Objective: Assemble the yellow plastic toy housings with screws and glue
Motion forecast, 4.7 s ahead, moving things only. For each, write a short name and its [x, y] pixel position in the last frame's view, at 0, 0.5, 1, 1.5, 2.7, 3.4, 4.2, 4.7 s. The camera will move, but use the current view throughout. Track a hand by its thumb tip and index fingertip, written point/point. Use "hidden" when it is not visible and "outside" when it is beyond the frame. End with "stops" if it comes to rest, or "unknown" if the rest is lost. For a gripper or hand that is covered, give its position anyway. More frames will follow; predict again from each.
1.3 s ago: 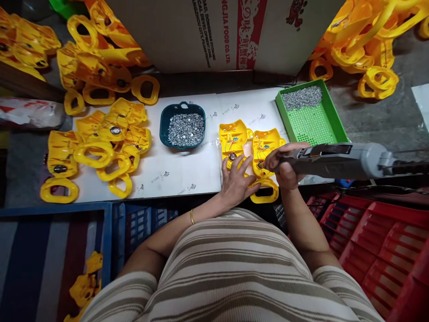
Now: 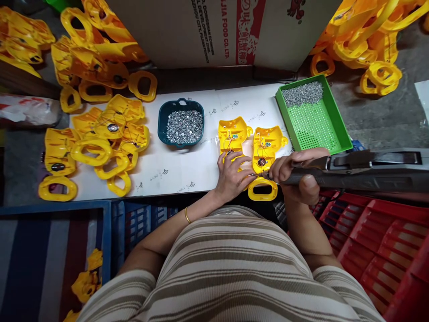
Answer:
gray electric screwdriver: [349, 174] [346, 175] [337, 173] [349, 165] hidden [326, 168] [334, 161] [330, 159]
left hand: [255, 176]/[254, 175] [255, 175]/[254, 175] [255, 175]/[254, 176] [259, 182]/[249, 176] [258, 183]/[250, 182] [196, 131]/[196, 125] [230, 165]/[233, 163] [241, 174]/[243, 162]
right hand: [305, 179]/[301, 162] [301, 179]/[298, 164] [291, 179]/[290, 165] [305, 169]/[306, 151] unknown

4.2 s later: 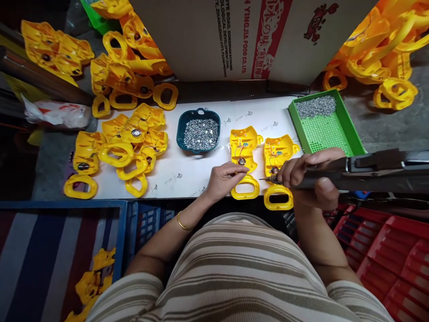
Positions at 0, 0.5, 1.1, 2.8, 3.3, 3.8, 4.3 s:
gray electric screwdriver: [362, 174] [359, 172] [354, 173] [334, 142] [349, 173] [372, 181] [362, 180]
yellow toy housing with loop handle: [243, 157] [243, 157] [244, 158] [258, 162] stops
left hand: [244, 172]/[247, 170] [255, 182]/[257, 170] [248, 179]/[240, 158] [260, 186]/[249, 160] [210, 137]/[212, 137] [237, 164]/[240, 159] [256, 187]/[259, 176]
right hand: [318, 182]/[314, 165] [312, 182]/[306, 167] [309, 181]/[304, 164] [291, 161]/[290, 135] [313, 188]/[302, 167] [320, 188]/[312, 169] [317, 190]/[304, 172]

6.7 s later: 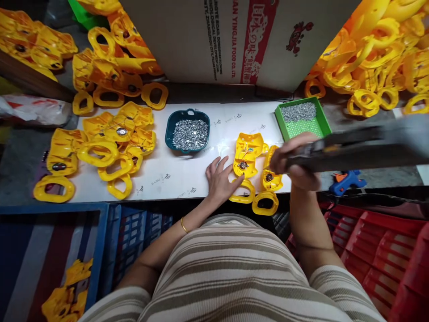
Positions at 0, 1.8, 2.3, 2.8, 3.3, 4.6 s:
blue hot glue gun: [347, 182] outside [314, 211] [303, 204] [304, 203] [307, 182]
yellow toy housing with loop handle: [269, 177] [255, 175] [240, 179] [240, 180] [241, 180] [251, 177]
yellow toy housing with loop handle: [245, 163] [243, 153] [243, 153] [243, 153] [243, 153] [242, 156]
left hand: [241, 177]/[235, 168] [253, 185]/[257, 163] [270, 192]/[273, 163] [272, 193]/[273, 163] [273, 193]/[274, 164] [265, 163]/[257, 137]

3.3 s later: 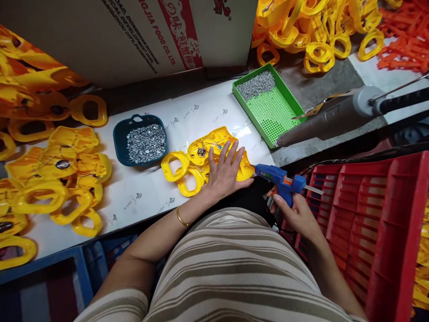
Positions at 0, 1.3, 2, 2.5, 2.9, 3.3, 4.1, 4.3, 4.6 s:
blue hot glue gun: [280, 180] [275, 161] [258, 143] [258, 144] [259, 144] [259, 143] [262, 146] [290, 168] [388, 174]
yellow toy housing with loop handle: [216, 176] [225, 170] stops
left hand: [252, 179]/[244, 149] [233, 152]/[218, 128] [232, 149]/[215, 125] [232, 149]/[216, 125] [233, 149]/[216, 124] [233, 149]/[216, 125] [233, 150]/[215, 125] [231, 148]/[214, 125] [229, 152]/[215, 129]
right hand: [274, 195]/[270, 194] [272, 177]/[264, 182] [254, 155]/[253, 160] [254, 156]/[253, 162] [255, 157]/[256, 165] [255, 155]/[255, 162] [258, 162]/[261, 169] [285, 185]/[282, 177] [376, 181]/[354, 177]

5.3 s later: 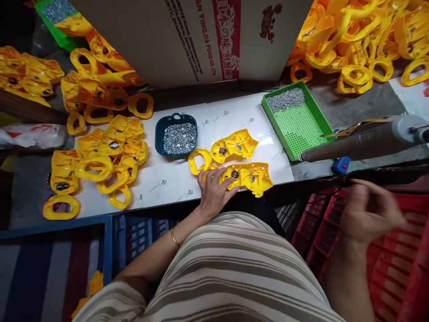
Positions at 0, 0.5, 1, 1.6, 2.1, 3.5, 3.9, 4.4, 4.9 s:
yellow toy housing with loop handle: [239, 176] [239, 175] [239, 175] [239, 177] [239, 177] [239, 177] [236, 180] [236, 185] [236, 193]
left hand: [236, 187]/[234, 179] [236, 189]/[234, 182] [237, 189]/[235, 181] [260, 178]/[262, 177] [262, 176]/[263, 176] [264, 179]/[261, 182] [260, 182]/[258, 185] [261, 186]/[259, 187] [263, 194]/[267, 180]
right hand: [354, 188]/[353, 177] [266, 169]/[262, 165] [263, 171]/[260, 171] [270, 175]/[266, 174] [271, 177]/[268, 173] [271, 181]/[265, 175] [264, 180]/[260, 179] [264, 186]/[257, 184] [264, 193]/[259, 189]

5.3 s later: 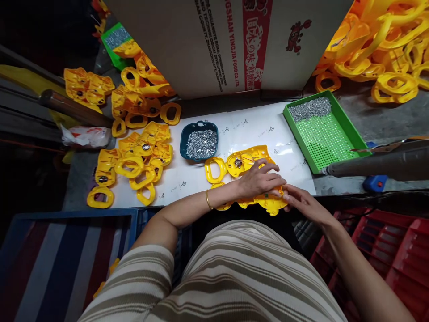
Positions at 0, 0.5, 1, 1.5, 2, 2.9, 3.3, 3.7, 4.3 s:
left hand: [283, 197]/[284, 186] [238, 163]/[238, 160] [251, 162]/[249, 165] [256, 155]/[257, 163] [265, 153]/[266, 152] [268, 153]/[266, 156] [268, 151]/[265, 156] [262, 151]/[261, 154] [268, 150]/[269, 140]
right hand: [281, 196]/[274, 190] [289, 189]/[283, 180] [283, 180]/[278, 175] [262, 164]/[255, 162] [270, 150]/[271, 147] [274, 151]/[266, 152] [269, 148]/[265, 155] [262, 148]/[259, 153] [266, 147]/[261, 146]

